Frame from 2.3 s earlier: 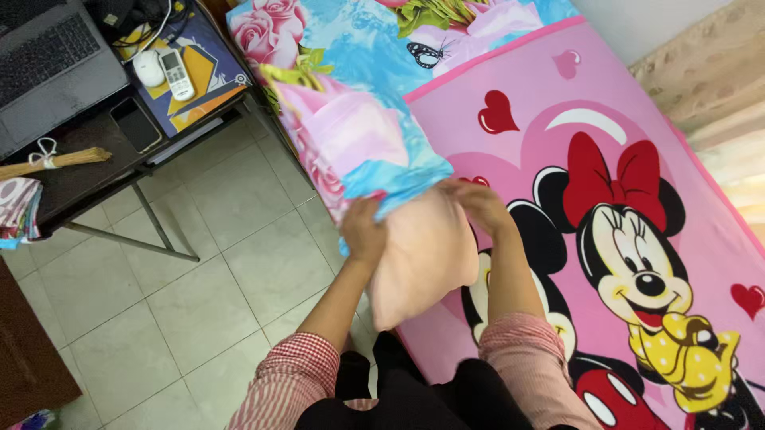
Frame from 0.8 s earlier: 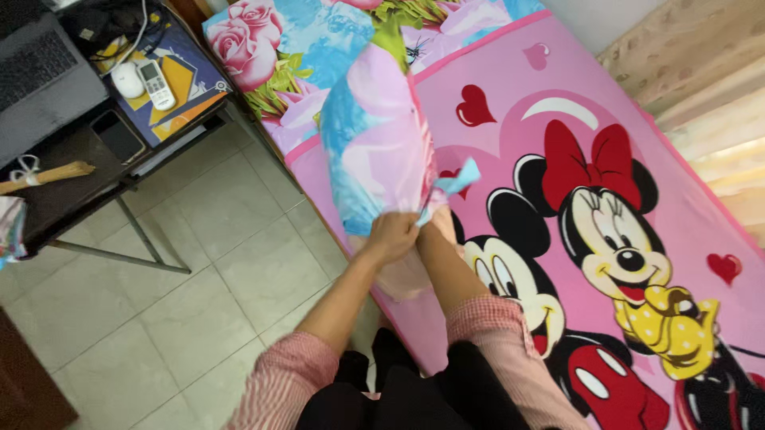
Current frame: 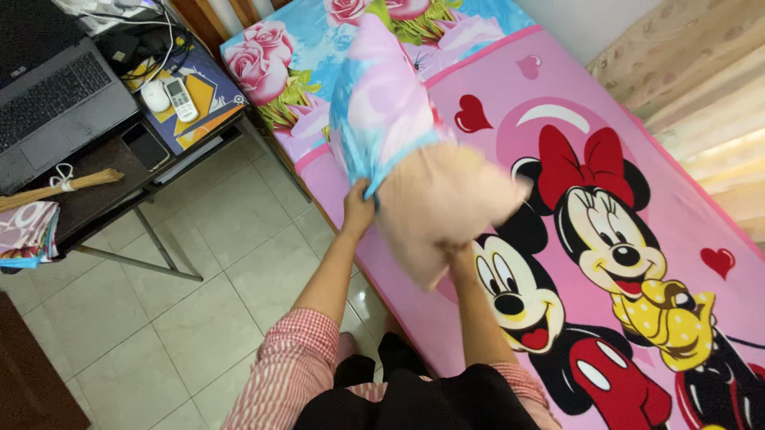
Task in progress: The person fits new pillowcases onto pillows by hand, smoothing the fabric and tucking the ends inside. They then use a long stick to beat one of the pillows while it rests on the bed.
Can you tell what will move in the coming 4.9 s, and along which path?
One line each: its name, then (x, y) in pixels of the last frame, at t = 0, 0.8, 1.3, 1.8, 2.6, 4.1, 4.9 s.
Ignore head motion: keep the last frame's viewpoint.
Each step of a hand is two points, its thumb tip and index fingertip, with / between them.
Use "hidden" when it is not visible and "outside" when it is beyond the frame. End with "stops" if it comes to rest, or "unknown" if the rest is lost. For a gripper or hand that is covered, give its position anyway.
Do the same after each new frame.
peach pillow: (433, 191) (467, 239) (509, 228) (484, 238) (466, 260) (473, 269) (479, 247)
blue floral pillowcase: (380, 107) (431, 274) (420, 268) (394, 268) (389, 265) (435, 176) (378, 252)
left hand: (367, 194)/(371, 185) (368, 241)/(378, 226) (417, 160)/(430, 164) (427, 175)/(427, 172) (424, 175)/(415, 165) (427, 158)/(437, 162) (427, 146)/(438, 125)
right hand: (430, 224)/(449, 205) (474, 248)/(465, 204) (439, 250)/(440, 197) (371, 251)/(393, 216) (373, 254)/(386, 215) (377, 271)/(390, 241) (390, 235)/(403, 200)

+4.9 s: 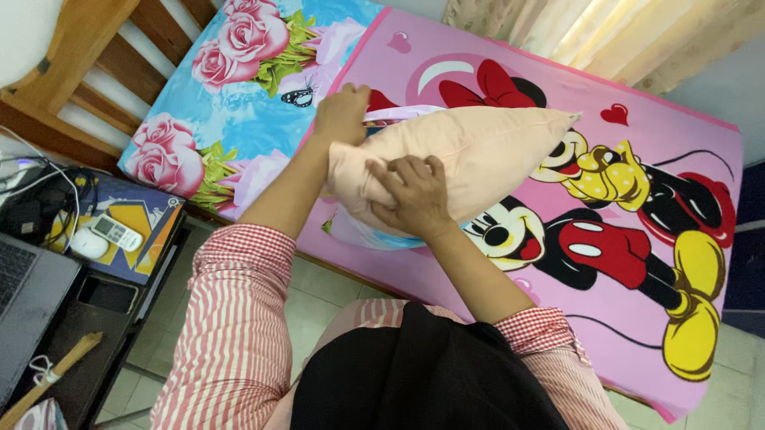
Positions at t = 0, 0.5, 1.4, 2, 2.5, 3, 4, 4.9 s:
peach pillow: (448, 165) (470, 157) (468, 144) (451, 136) (436, 151) (439, 160) (417, 169) (364, 168)
blue floral pillowcase: (373, 229) (386, 226) (394, 218) (393, 221) (384, 220) (379, 150) (379, 179) (396, 140)
left hand: (364, 120)/(363, 98) (380, 127)/(373, 130) (377, 150)/(378, 140) (361, 143)/(364, 132) (373, 115)/(374, 105) (428, 143)/(425, 138) (387, 118)/(389, 110) (398, 174)/(403, 167)
right hand: (375, 198)/(370, 161) (398, 176)/(397, 141) (397, 134)/(407, 121) (386, 161)/(373, 137) (409, 146)/(407, 122) (394, 160)/(394, 145) (440, 154)/(469, 122) (413, 150)/(419, 137)

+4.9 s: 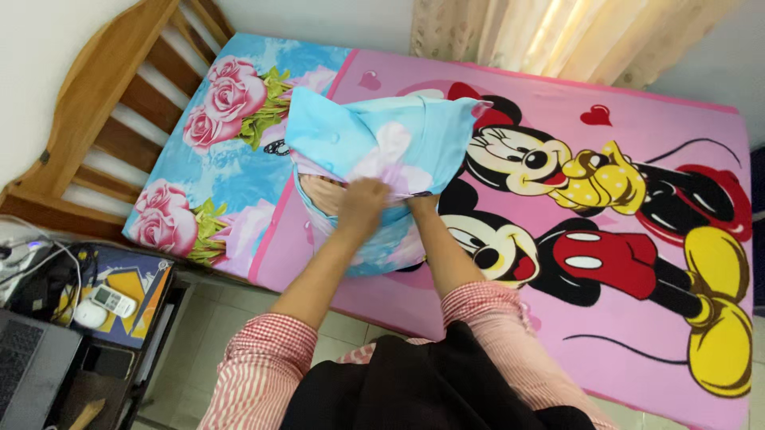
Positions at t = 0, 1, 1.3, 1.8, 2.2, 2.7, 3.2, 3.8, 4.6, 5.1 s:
blue floral pillowcase: (380, 167) (363, 130) (359, 143) (373, 121) (408, 132) (420, 201) (441, 205) (440, 200) (374, 172) (376, 135)
left hand: (381, 201)/(385, 193) (354, 198)/(344, 183) (337, 207)/(319, 210) (392, 195)/(387, 196) (413, 152)/(406, 142) (350, 194)/(336, 183) (371, 195)/(365, 194) (391, 179)/(381, 171) (355, 162)/(334, 142) (342, 196)/(340, 211)
right hand: (402, 174)/(407, 160) (373, 201)/(374, 185) (385, 207)/(389, 173) (383, 188)/(380, 171) (460, 141)/(480, 132) (526, 159)/(528, 149) (389, 206)/(394, 194) (417, 183)/(416, 182) (379, 143)/(377, 143) (477, 168)/(468, 174)

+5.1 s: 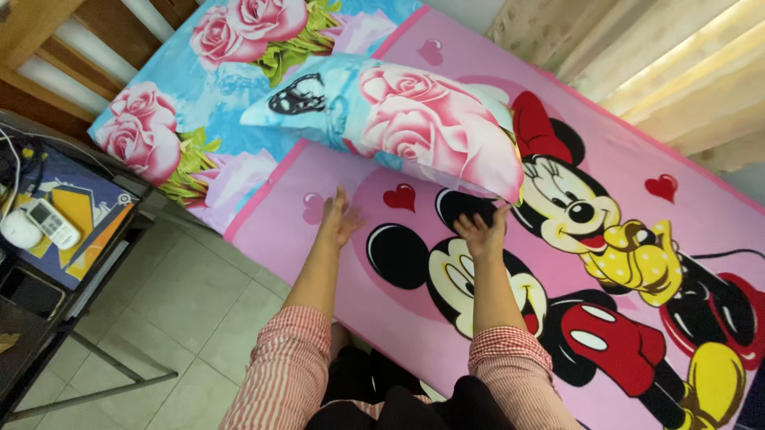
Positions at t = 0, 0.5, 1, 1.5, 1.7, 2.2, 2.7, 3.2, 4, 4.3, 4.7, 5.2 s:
blue floral pillowcase: (400, 125) (373, 129) (338, 149) (265, 160) (260, 204) (276, 199) (272, 209) (346, 199) (374, 190) (370, 187) (372, 168) (370, 171)
left hand: (339, 188)/(331, 197) (390, 199)/(406, 202) (305, 214)/(328, 216) (64, 189)/(104, 183) (38, 160)/(61, 166) (62, 166)/(80, 190) outside (60, 395)/(82, 381) (329, 217)/(308, 200) (360, 184)/(333, 151) (363, 147)/(355, 124) (310, 141)/(293, 124)
right hand: (504, 207)/(490, 206) (433, 198)/(437, 204) (464, 141)/(461, 144) (467, 36)/(462, 42) (402, 32)/(409, 67) (443, 40)/(453, 58) (536, 53)/(522, 67) (644, 64)/(602, 44) (451, 223)/(463, 216) (481, 177)/(514, 158) (420, 157)/(437, 139) (440, 158)/(460, 144)

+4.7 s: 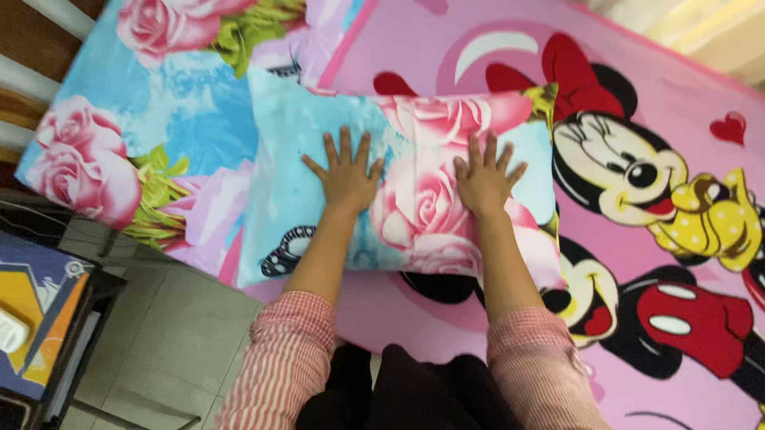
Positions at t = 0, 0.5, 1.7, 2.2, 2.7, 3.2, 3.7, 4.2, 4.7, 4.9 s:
blue floral pillowcase: (400, 185) (397, 188) (394, 195) (307, 181) (91, 38) (154, 27) (124, 13) (136, 49) stops
left hand: (382, 156)/(367, 126) (311, 156)/(285, 136) (289, 199)/(254, 203) (193, 245)/(204, 243) (96, 171)/(102, 176) (148, 140)/(167, 155) (145, 128)/(154, 138) (73, 162)/(13, 131) outside outside
right hand: (457, 159)/(476, 131) (482, 155)/(504, 133) (515, 214)/(527, 210) (428, 121)/(468, 111) (180, 3)/outside (200, 46)/(244, 38) (111, 42)/outside (73, 153)/(54, 122) outside outside

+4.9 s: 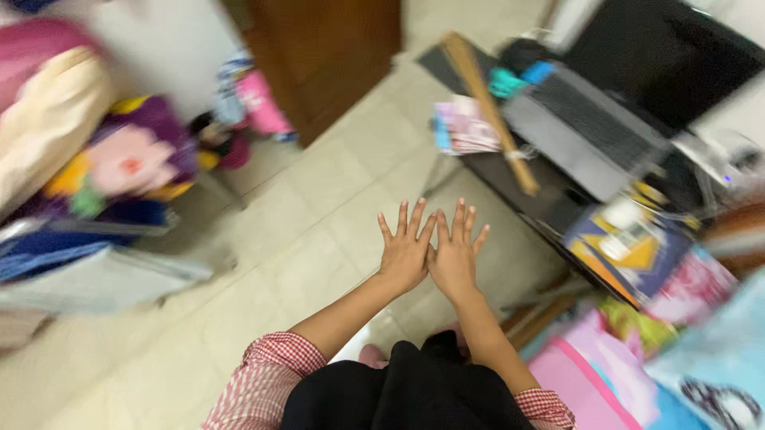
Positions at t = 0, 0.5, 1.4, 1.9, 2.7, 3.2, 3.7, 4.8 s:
cream pillow: (48, 125) (48, 125) (48, 125) (51, 171) (7, 155) (164, 196) (334, 291) outside
left hand: (427, 251)/(433, 214) (224, 292)/(196, 268) (47, 257)/(3, 236) (12, 212)/outside outside (92, 221)/(98, 190) (199, 293)/(250, 224) (594, 360)/(650, 345)
right hand: (428, 245)/(440, 210) (221, 292)/(211, 258) (56, 225)/(76, 201) (63, 187)/(84, 183) (18, 184)/(23, 156) (167, 211)/(198, 184) (341, 276)/(369, 262) outside

